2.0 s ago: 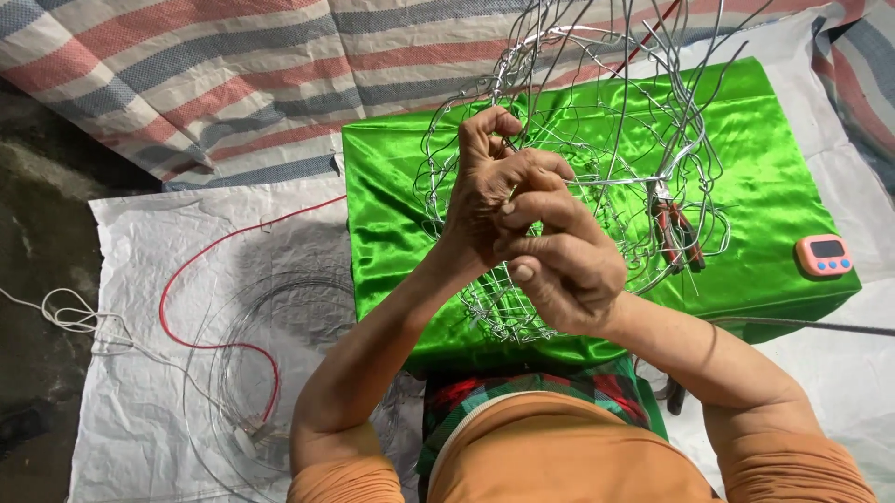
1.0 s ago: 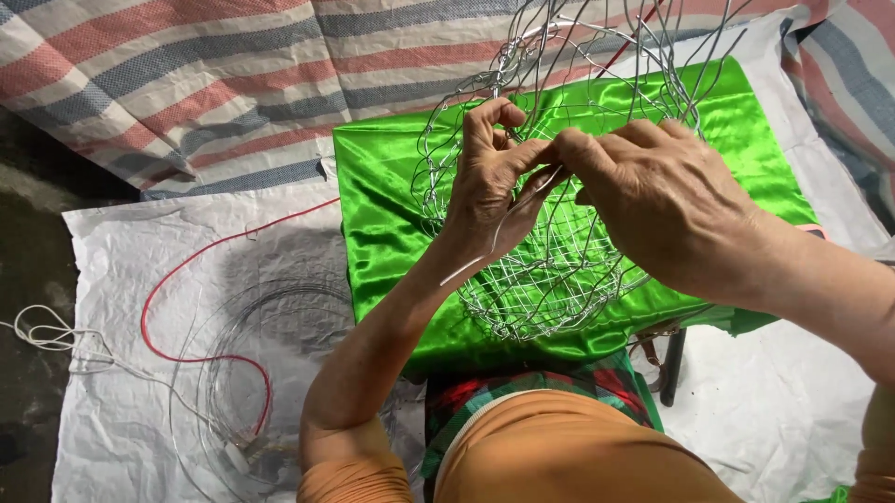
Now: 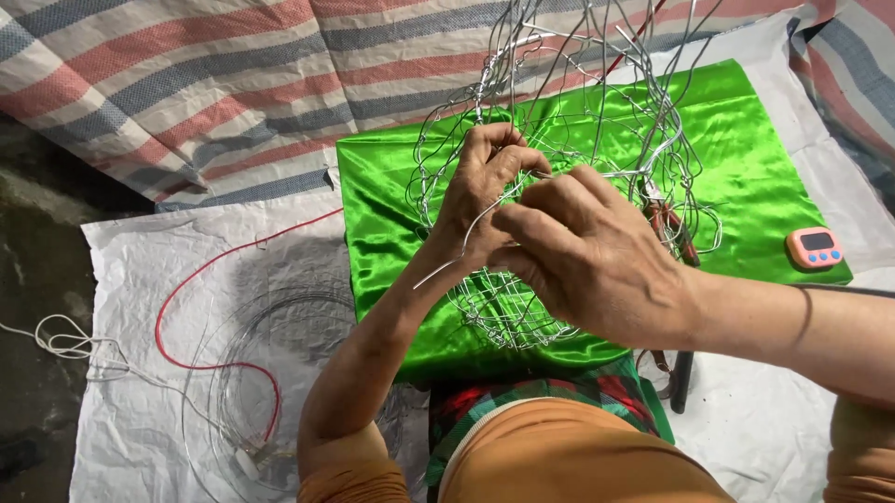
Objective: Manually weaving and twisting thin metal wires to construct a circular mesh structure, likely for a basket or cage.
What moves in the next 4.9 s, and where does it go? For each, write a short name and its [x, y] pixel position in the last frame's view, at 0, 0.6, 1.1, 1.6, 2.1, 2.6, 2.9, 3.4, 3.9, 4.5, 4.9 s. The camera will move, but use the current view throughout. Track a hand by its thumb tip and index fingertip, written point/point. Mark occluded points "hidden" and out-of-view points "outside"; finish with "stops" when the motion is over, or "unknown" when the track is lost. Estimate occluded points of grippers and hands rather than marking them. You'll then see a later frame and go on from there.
left hand: [543, 190]/[548, 172] [559, 198]/[560, 148] [534, 146]/[535, 141] [549, 197]/[556, 158] [554, 187]/[553, 164] [555, 189]/[555, 165] [561, 191]/[558, 164] [561, 184]/[562, 156] [563, 185]/[565, 159] [564, 191]/[564, 164] [571, 192]/[568, 160]
right hand: [494, 257]/[489, 216] [488, 219]/[548, 165] [520, 246]/[544, 178] [533, 227]/[545, 182] [540, 301]/[535, 269] [557, 313]/[549, 289] [543, 308]/[554, 286] [556, 275]/[556, 274] [584, 255]/[570, 261] [580, 275]/[560, 246] [578, 253]/[580, 163]

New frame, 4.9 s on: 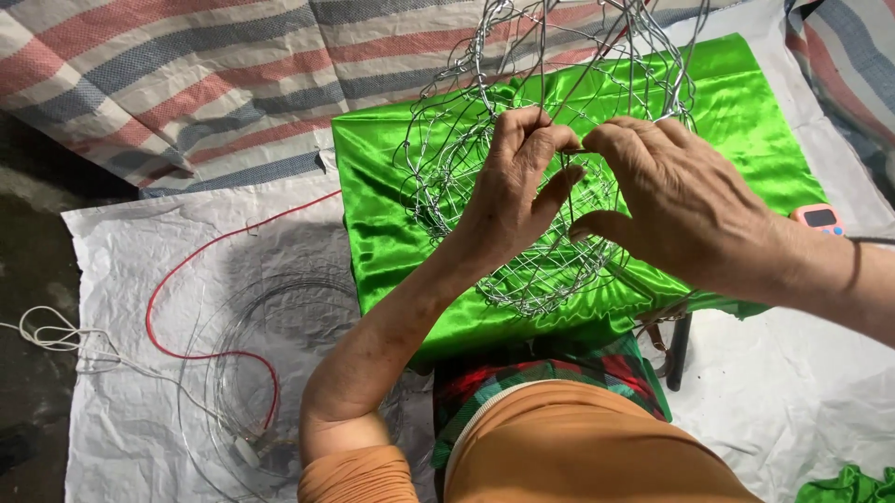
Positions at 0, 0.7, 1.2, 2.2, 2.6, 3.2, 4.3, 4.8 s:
silver wire mesh basket: [548, 156] [551, 155] [546, 151] [554, 155] [551, 151] [555, 153] [564, 151] [569, 148]
left hand: [580, 172]/[578, 139] [563, 180]/[577, 137] [566, 163]/[574, 147] [587, 163]/[573, 145] [587, 163]/[574, 145] [588, 173]/[573, 159] [565, 194]/[543, 178] [565, 218]/[549, 185]
right hand: [586, 235]/[590, 142] [571, 195]/[590, 147] [587, 142]/[599, 160] [621, 126]/[583, 135] [566, 143]/[587, 154] [554, 37]/[546, 77] [537, 181]/[561, 148] [496, 216]/[522, 202]

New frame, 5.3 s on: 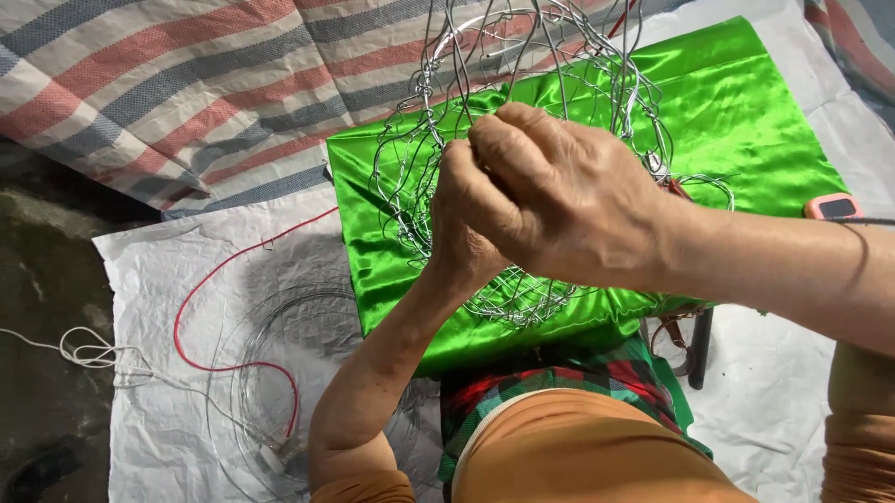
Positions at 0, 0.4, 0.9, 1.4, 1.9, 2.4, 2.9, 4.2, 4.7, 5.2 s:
left hand: [544, 190]/[523, 159] [543, 189]/[532, 178] [528, 189]/[533, 173] [526, 200]/[504, 162] [489, 273]/[491, 267] [502, 261]/[500, 246] [512, 269]/[511, 257] [501, 277]/[501, 274] [504, 289]/[506, 277] [498, 283]/[508, 268]
right hand: [477, 158]/[455, 148] [503, 69]/[502, 74] [496, 155]/[516, 76] [572, 291]/[559, 273] [609, 281]/[597, 268] [579, 285]/[571, 252] [571, 273]/[549, 249] [565, 276]/[549, 263] [556, 284]/[536, 259] [558, 292]/[535, 256]

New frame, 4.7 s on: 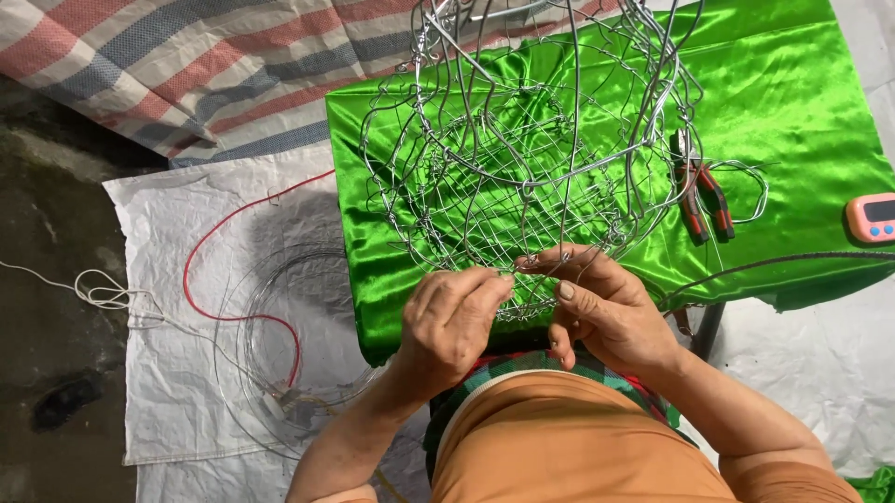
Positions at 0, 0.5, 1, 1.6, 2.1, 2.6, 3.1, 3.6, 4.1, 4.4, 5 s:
left hand: [506, 286]/[509, 273] [502, 276]/[515, 260] [498, 280]/[509, 271] [509, 275]/[509, 256] [525, 275]/[513, 260] [520, 273]/[515, 262] [518, 290]/[514, 273] [496, 289]/[507, 277] [500, 289]/[513, 268] [505, 280]/[513, 265] [494, 288]/[507, 285]
right hand: [565, 283]/[547, 251] [567, 291]/[546, 247] [570, 290]/[550, 255] [579, 299]/[550, 252] [575, 300]/[553, 253] [573, 306]/[553, 260] [571, 325]/[551, 277] [578, 319]/[551, 270] [577, 320]/[554, 269] [574, 305]/[554, 277] [572, 295]/[556, 287]

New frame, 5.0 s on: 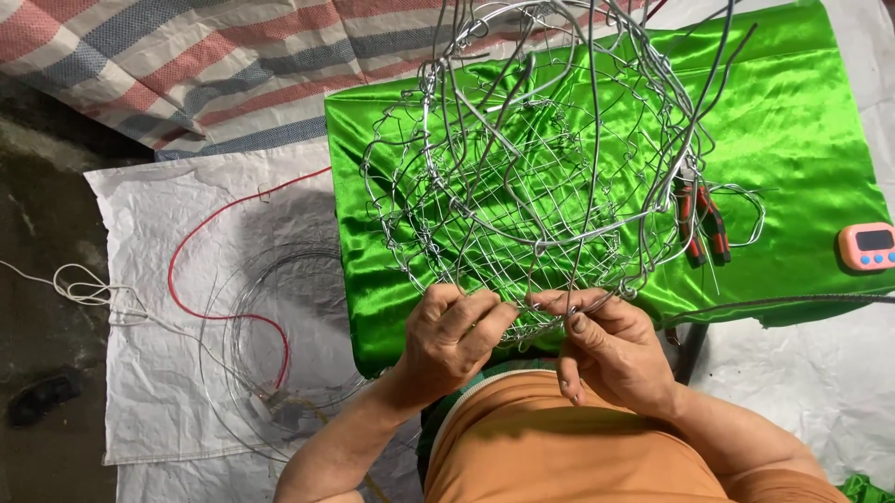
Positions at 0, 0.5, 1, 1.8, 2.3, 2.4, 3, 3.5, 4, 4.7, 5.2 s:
left hand: [499, 308]/[514, 307] [499, 308]/[520, 293] [489, 321]/[508, 299] [510, 299]/[497, 298] [507, 292]/[494, 298] [506, 290]/[499, 293] [484, 302]/[507, 280] [492, 299]/[500, 285] [494, 294]/[491, 293] [493, 298]/[501, 295] [493, 299]/[499, 296]
right hand: [579, 320]/[563, 310] [579, 318]/[559, 303] [577, 320]/[558, 307] [570, 316]/[550, 304] [563, 313]/[547, 302] [563, 315]/[547, 304] [553, 343]/[537, 320] [549, 335]/[535, 301] [546, 342]/[533, 302] [536, 345]/[533, 305] [530, 343]/[537, 313]

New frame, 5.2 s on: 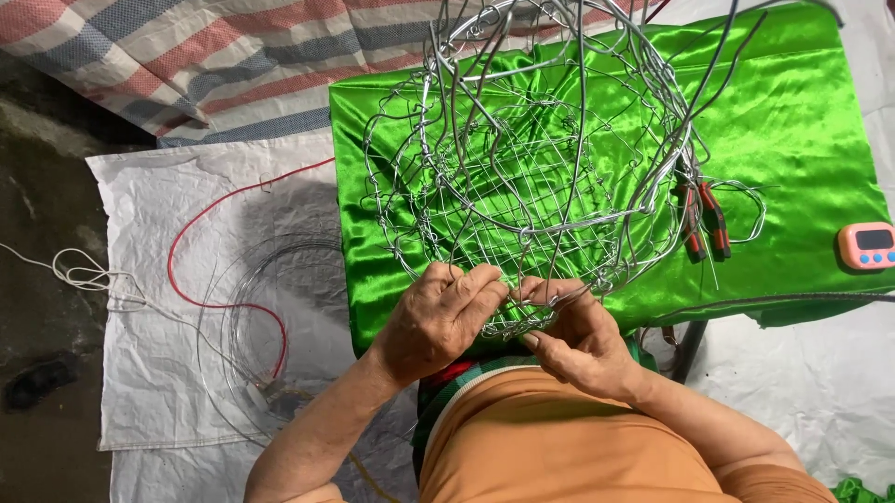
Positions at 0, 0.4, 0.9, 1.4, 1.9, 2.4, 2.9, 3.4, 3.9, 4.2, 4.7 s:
silver wire mesh basket: [531, 168] [529, 166] [530, 168] [534, 162] [536, 170] [535, 195] [535, 195] [537, 201] [539, 213] stops
left hand: [494, 288]/[499, 285] [494, 298]/[499, 295] [489, 288]/[495, 280] [493, 296]/[494, 287] [488, 299]/[488, 288] [538, 247]/[485, 187] [527, 231]/[482, 167] [531, 204]/[534, 173] [570, 228]/[567, 205] [562, 226]/[556, 210] [522, 220]/[525, 186]
right hand: [529, 333]/[536, 303] [542, 336]/[539, 309] [540, 338]/[529, 280] [528, 324]/[513, 280] [528, 340]/[517, 286] [642, 263]/[676, 228] [628, 250]/[658, 217] [572, 198]/[637, 33] [591, 115]/outside [560, 127]/[563, 42] [533, 280]/[503, 288]

